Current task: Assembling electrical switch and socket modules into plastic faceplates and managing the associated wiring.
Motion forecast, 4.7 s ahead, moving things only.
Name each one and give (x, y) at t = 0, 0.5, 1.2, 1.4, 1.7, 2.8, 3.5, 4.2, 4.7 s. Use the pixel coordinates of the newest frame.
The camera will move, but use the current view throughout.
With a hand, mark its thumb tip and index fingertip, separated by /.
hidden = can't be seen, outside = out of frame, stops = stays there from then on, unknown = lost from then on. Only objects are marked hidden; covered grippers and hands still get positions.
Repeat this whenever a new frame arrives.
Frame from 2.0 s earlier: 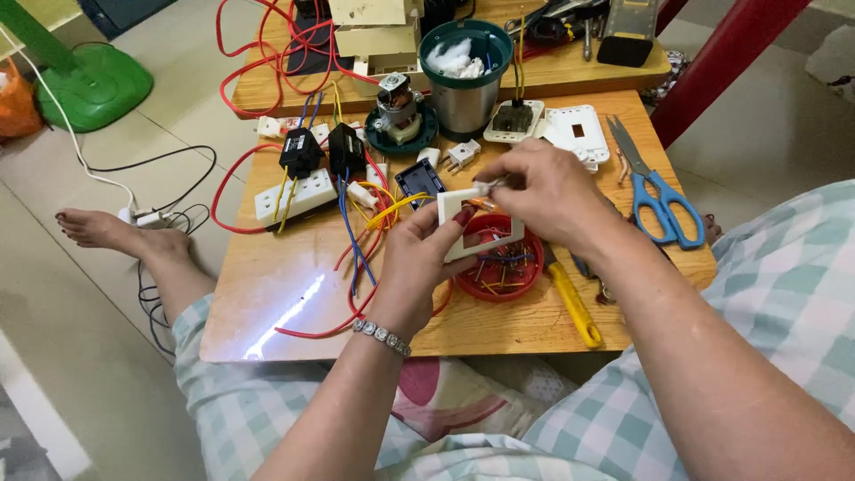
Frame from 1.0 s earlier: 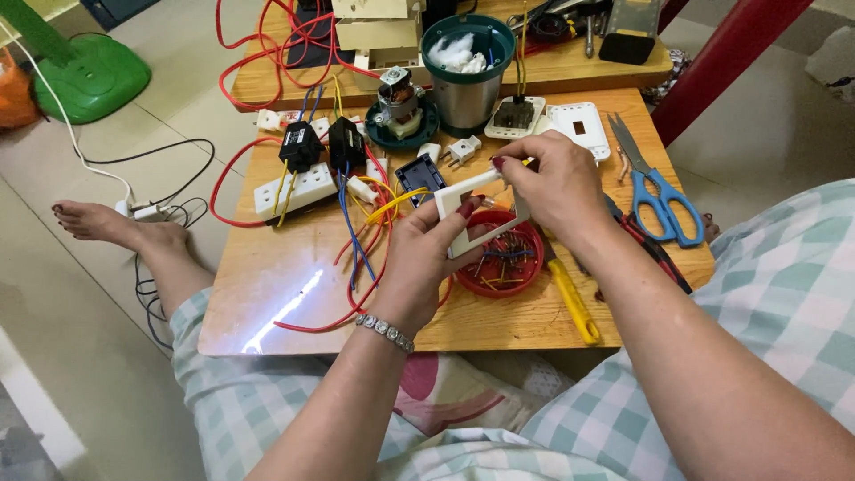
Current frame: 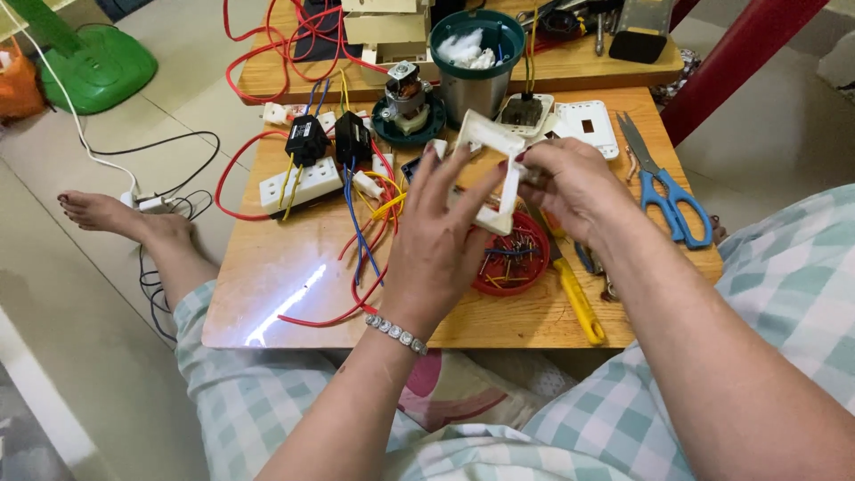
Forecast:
white rectangular plastic switch frame: (486, 171) (472, 176) (466, 175) (461, 173) (448, 163) (423, 152) (458, 145) (425, 149) (431, 153)
small white cotton wad: (522, 160) (499, 157) (489, 160) (482, 165) (470, 186) (454, 201) (460, 216) (449, 190) (427, 195)
left hand: (481, 223)/(505, 163) (438, 173)/(463, 163) (438, 168)/(463, 159) (441, 175)/(463, 164) (431, 172)/(447, 158) (401, 164)/(419, 137) (449, 172)/(456, 136) (394, 167)/(425, 134) (388, 171)/(417, 140)
right hand: (531, 159)/(532, 148) (503, 165)/(511, 150) (501, 170)/(493, 155) (500, 173)/(487, 155) (479, 186)/(474, 176) (458, 208)/(456, 199) (457, 208)/(459, 211) (448, 199)/(448, 185) (440, 211)/(429, 194)

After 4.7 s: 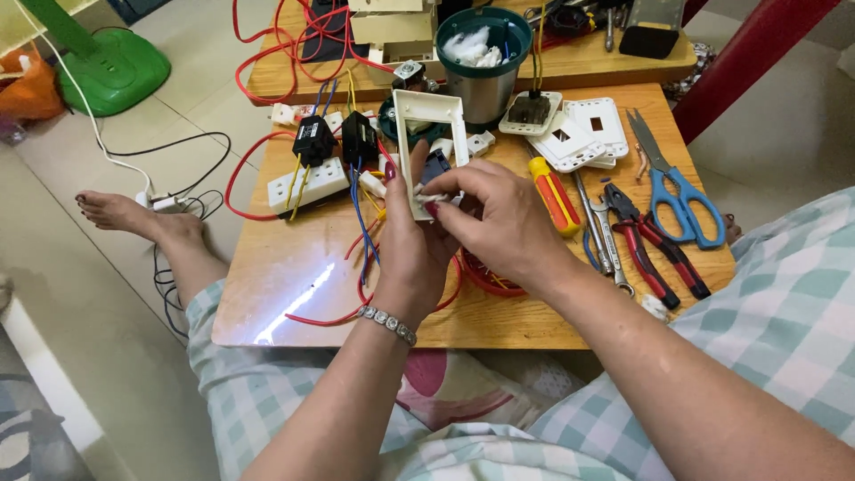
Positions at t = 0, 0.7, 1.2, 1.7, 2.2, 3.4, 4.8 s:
white rectangular plastic switch frame: (432, 154) (475, 173) (491, 189) (482, 186) (481, 182) (482, 181) (479, 172)
small white cotton wad: (427, 195) (451, 178) (470, 171) (472, 166) (505, 140) (508, 155) (503, 163)
left hand: (389, 172)/(418, 141) (434, 177)/(483, 184) (450, 181)/(486, 199) (439, 178)/(483, 198) (441, 179)/(482, 191) (454, 184)/(466, 161) (452, 175)/(465, 153)
right hand: (441, 210)/(429, 194) (457, 188)/(451, 174) (477, 170)/(475, 160) (474, 175)/(474, 165) (516, 148)/(511, 138) (517, 161)/(515, 152) (509, 168)/(509, 163)

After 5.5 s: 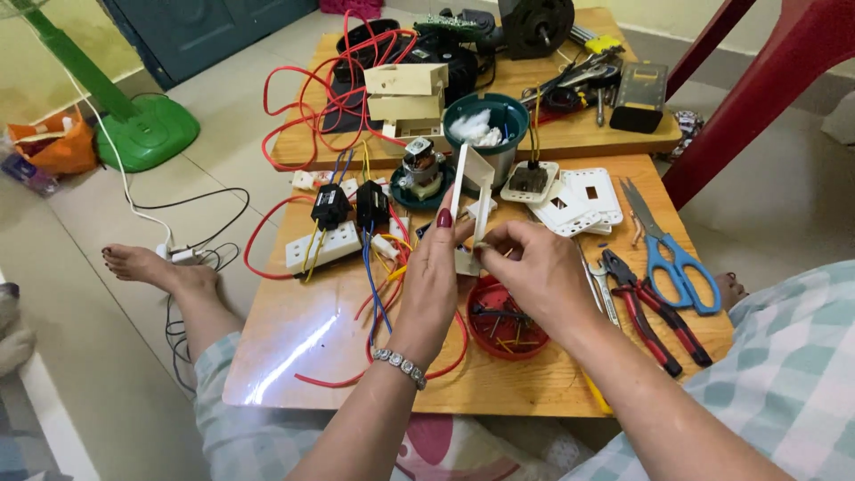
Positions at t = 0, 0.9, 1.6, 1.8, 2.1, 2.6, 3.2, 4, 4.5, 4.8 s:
white rectangular plastic switch frame: (470, 210) (471, 205) (466, 203) (468, 203) (469, 213) (472, 212) (500, 236) (496, 233) (498, 240) (502, 245)
small white cotton wad: (477, 247) (476, 248) (466, 254) (464, 255) (464, 225) (448, 242) (481, 215) (497, 202) (512, 203) (495, 211)
left hand: (440, 223)/(449, 211) (431, 213)/(458, 206) (424, 211)/(450, 189) (425, 215)/(449, 189) (422, 222)/(465, 207) (429, 223)/(479, 224) (457, 232)/(494, 246) (455, 236)/(481, 228) (454, 237)/(510, 247) (462, 240)/(498, 246)
right hand: (484, 257)/(485, 250) (485, 252)/(475, 241) (474, 261)/(468, 251) (470, 259)/(463, 248) (474, 237)/(470, 215) (454, 251)/(449, 239) (492, 224)/(481, 210) (511, 207)/(509, 197) (524, 210)/(520, 203) (509, 216)/(504, 207)

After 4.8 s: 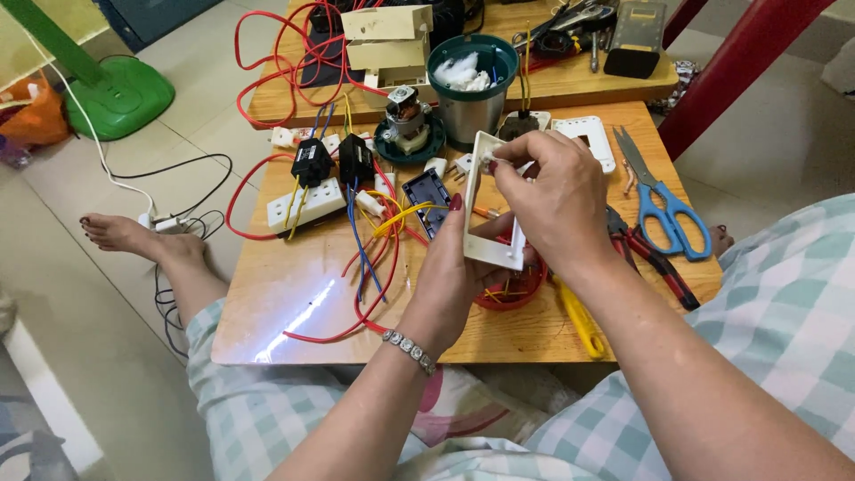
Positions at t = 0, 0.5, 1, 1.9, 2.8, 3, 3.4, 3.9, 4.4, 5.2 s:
white rectangular plastic switch frame: (496, 200) (490, 201) (479, 191) (469, 183) (463, 192) (448, 189) (447, 174) (455, 180) (451, 181) (441, 174)
small white cotton wad: (488, 163) (490, 172) (472, 160) (442, 216) (448, 201) (449, 198) (432, 218) (445, 203) (444, 211) (442, 223)
left hand: (454, 195)/(492, 203) (447, 198)/(500, 213) (434, 198)/(478, 200) (427, 191)/(479, 202) (415, 197)/(468, 200) (403, 188)/(444, 169) (404, 183)/(433, 156) (407, 183)/(441, 163) (406, 177)/(453, 175) (401, 182)/(428, 154)
right hand: (503, 168)/(498, 158) (503, 175)/(499, 168) (496, 165)/(488, 157) (444, 218)/(446, 214) (438, 234)/(432, 224) (466, 204)/(457, 196) (441, 225)/(438, 218) (458, 203)/(448, 193) (437, 231)/(429, 225) (444, 229)/(447, 220)

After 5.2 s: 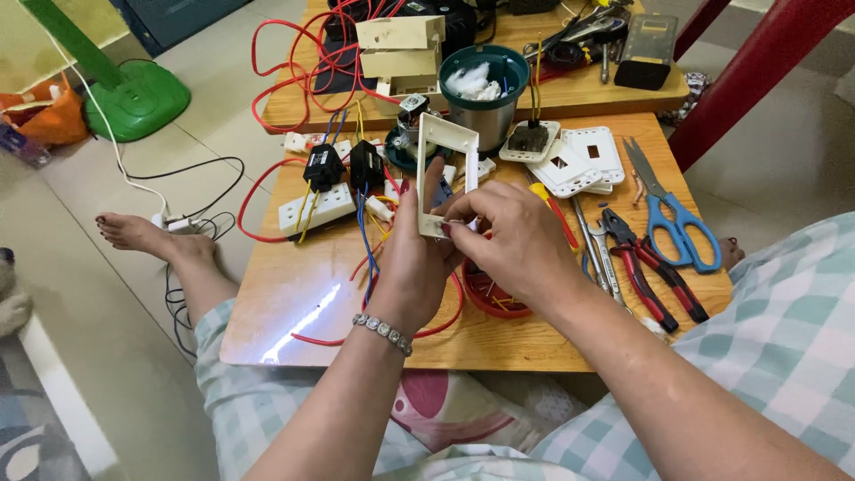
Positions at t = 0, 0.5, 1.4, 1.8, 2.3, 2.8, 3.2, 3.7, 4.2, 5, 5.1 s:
white rectangular plastic switch frame: (448, 176) (437, 172) (434, 172) (435, 167) (468, 187) (442, 171) (484, 183) (436, 163) (432, 160) (437, 162) (439, 165)
small white cotton wad: (448, 224) (477, 190) (462, 197) (456, 204) (483, 181) (476, 189) (508, 168) (463, 208) (456, 209) (450, 213) (441, 213)
left hand: (409, 184)/(436, 157) (398, 179)/(425, 153) (390, 178)/(424, 156) (394, 172)/(428, 148) (427, 183)/(463, 168) (398, 175)/(435, 156) (448, 188)/(478, 172) (399, 173)/(431, 153) (399, 175)/(428, 150) (403, 180)/(430, 152) (404, 182)/(433, 152)
right hand: (450, 231)/(453, 222) (484, 195)/(481, 185) (479, 204)/(467, 194) (474, 213)/(466, 206) (504, 181)/(498, 177) (487, 194)/(484, 189) (516, 172)/(518, 163) (474, 216)/(469, 210) (466, 222)/(465, 216) (456, 225)/(458, 220) (446, 228)/(447, 221)

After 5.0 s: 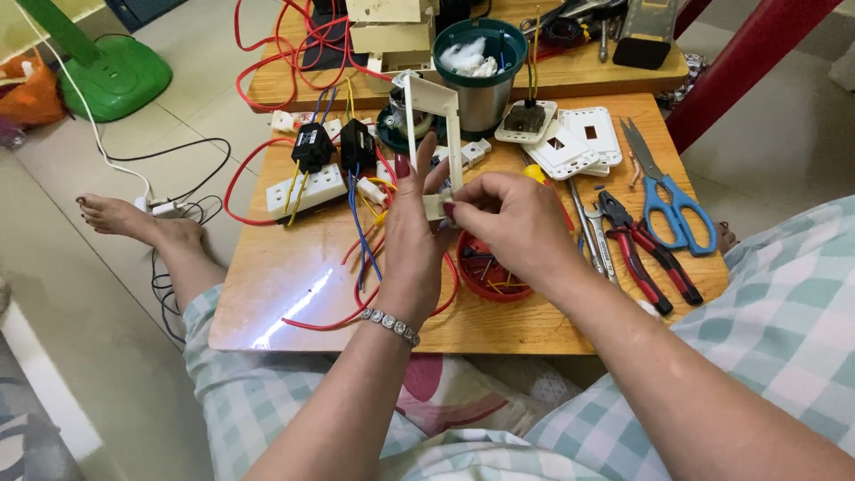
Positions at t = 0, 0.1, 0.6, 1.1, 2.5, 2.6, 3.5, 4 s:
white rectangular plastic switch frame: (433, 147) (435, 149) (435, 152) (459, 169) (500, 194) (487, 189) (475, 184) (478, 182)
small white cotton wad: (446, 200) (436, 200) (452, 187) (435, 202) (505, 138) (507, 142) (513, 142) (500, 161)
left hand: (398, 165)/(425, 137) (398, 167)/(428, 137) (395, 166)/(430, 139) (410, 173)/(454, 182) (455, 177)/(496, 185) (444, 175)/(472, 166) (431, 179)/(455, 169) (439, 182)/(450, 156)
right hand: (452, 213)/(454, 207) (442, 215)/(443, 208) (454, 200)/(459, 196) (443, 205)/(439, 195) (519, 144)/(512, 135) (521, 148)/(514, 143) (529, 149)/(522, 139) (513, 166)/(506, 157)

